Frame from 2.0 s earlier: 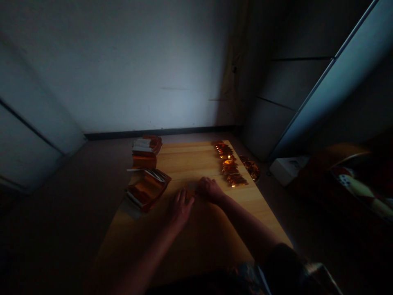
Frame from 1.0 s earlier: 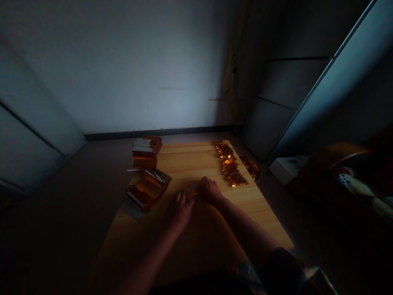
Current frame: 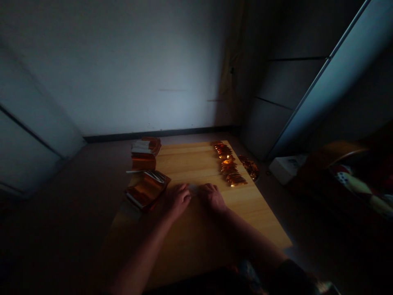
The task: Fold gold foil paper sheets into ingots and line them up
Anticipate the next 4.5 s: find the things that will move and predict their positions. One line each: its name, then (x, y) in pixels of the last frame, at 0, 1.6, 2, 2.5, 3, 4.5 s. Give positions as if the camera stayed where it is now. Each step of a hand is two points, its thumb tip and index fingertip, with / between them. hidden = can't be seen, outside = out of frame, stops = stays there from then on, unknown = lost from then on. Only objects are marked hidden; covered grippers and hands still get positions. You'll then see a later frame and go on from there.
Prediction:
left hand: (188, 196)/(190, 198) (191, 202)/(193, 192) (190, 202)/(194, 190) stops
right hand: (200, 195)/(197, 194) (194, 202)/(193, 203) (194, 199)/(194, 197) (192, 195)/(196, 194) (194, 195)/(195, 196) (196, 201)/(194, 198)

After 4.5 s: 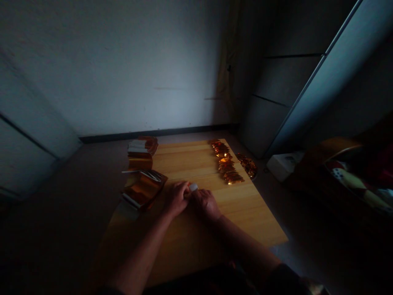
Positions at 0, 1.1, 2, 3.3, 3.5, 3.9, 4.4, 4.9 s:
right hand: (194, 199)/(192, 197) (202, 193)/(199, 191) (203, 189)/(202, 189) (206, 189)/(203, 191) (207, 189)/(204, 191) (210, 188)/(208, 187) (200, 188)/(199, 189) (192, 189)/(199, 185)

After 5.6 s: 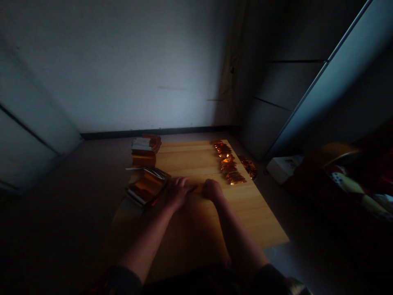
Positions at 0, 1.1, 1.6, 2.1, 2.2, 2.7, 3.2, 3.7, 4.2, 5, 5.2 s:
left hand: (189, 189)/(196, 185) (191, 191)/(197, 186) (190, 189)/(196, 185) (188, 190)/(194, 187) (187, 190)/(193, 187) (187, 190)/(192, 188) (188, 189)/(192, 186) (186, 188)/(191, 184) (185, 190)/(193, 184) (185, 188)/(189, 181) (184, 188)/(188, 182)
right hand: (204, 189)/(204, 187) (201, 190)/(198, 189) (197, 190)/(197, 188) (197, 188)/(196, 190) (197, 189)/(196, 190) (197, 189)/(197, 189) (199, 188)/(198, 188) (200, 187)/(199, 188) (199, 189)/(197, 189) (201, 185)/(200, 188) (201, 186)/(200, 187)

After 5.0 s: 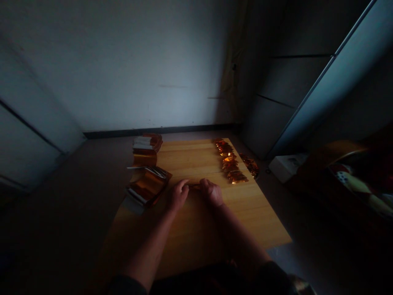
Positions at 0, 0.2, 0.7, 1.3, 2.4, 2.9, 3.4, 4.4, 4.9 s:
gold foil paper sheet: (195, 187) (195, 187) (195, 186) (233, 189) (238, 181) stops
left hand: (186, 186)/(190, 180) (185, 186)/(190, 181) (186, 186)/(189, 180) (190, 193)/(192, 181) (188, 192)/(191, 185) (188, 192)/(192, 185) (188, 191)/(193, 187) (158, 187)/(156, 189) (159, 189)/(155, 194)
right hand: (202, 184)/(201, 186) (202, 185)/(202, 185) (203, 185)/(204, 187) (242, 189)/(241, 193) (248, 183)/(248, 186) (249, 185)/(248, 185) (219, 193)/(218, 197) (203, 185)/(202, 189) (203, 185)/(202, 189)

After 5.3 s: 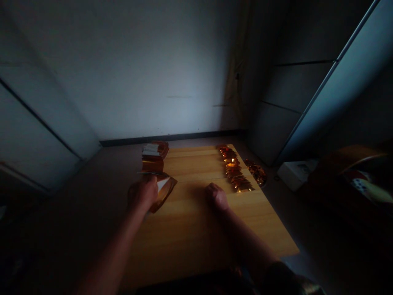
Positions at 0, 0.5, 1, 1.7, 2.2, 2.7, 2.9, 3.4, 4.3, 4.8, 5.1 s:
gold foil paper sheet: (160, 188) (179, 185) (200, 197) (198, 201) (201, 201) (203, 206) (203, 205) (201, 205) stops
left hand: (155, 183)/(154, 185) (168, 175)/(169, 174) (194, 196)/(192, 186) (192, 197)/(193, 184) (195, 196)/(196, 184) (195, 201)/(199, 190) (195, 202)/(200, 191) (196, 202)/(200, 195) stops
right hand: (208, 191)/(206, 194) (200, 190)/(198, 197) (204, 185)/(205, 174) (203, 192)/(200, 181) (206, 194)/(204, 184) (213, 201)/(209, 192) (210, 198)/(205, 192) (209, 220)/(204, 210) (211, 205)/(206, 197) (207, 224)/(200, 205) (204, 215)/(201, 209)

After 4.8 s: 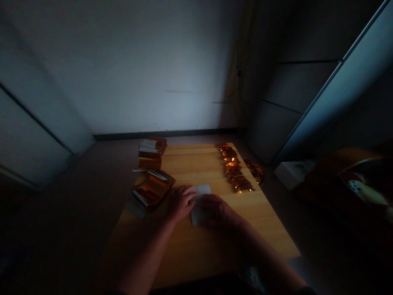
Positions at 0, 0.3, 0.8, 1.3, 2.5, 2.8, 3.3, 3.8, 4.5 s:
gold foil paper sheet: (200, 204) (199, 202) (199, 195) (201, 195) (198, 194) (199, 194) stops
left hand: (193, 201)/(199, 195) (193, 200)/(198, 194) (191, 202)/(194, 200) (194, 198)/(197, 193) (190, 193)/(194, 183) (194, 194)/(197, 190) (196, 195)/(197, 195) (195, 198)/(198, 191) (192, 199)/(197, 189)
right hand: (206, 224)/(200, 204) (203, 215)/(199, 209) (204, 193)/(205, 197) (210, 190)/(206, 186) (207, 189)/(204, 187) (206, 190)/(203, 187) (205, 189)/(203, 187) (206, 194)/(206, 189) (212, 197)/(206, 191)

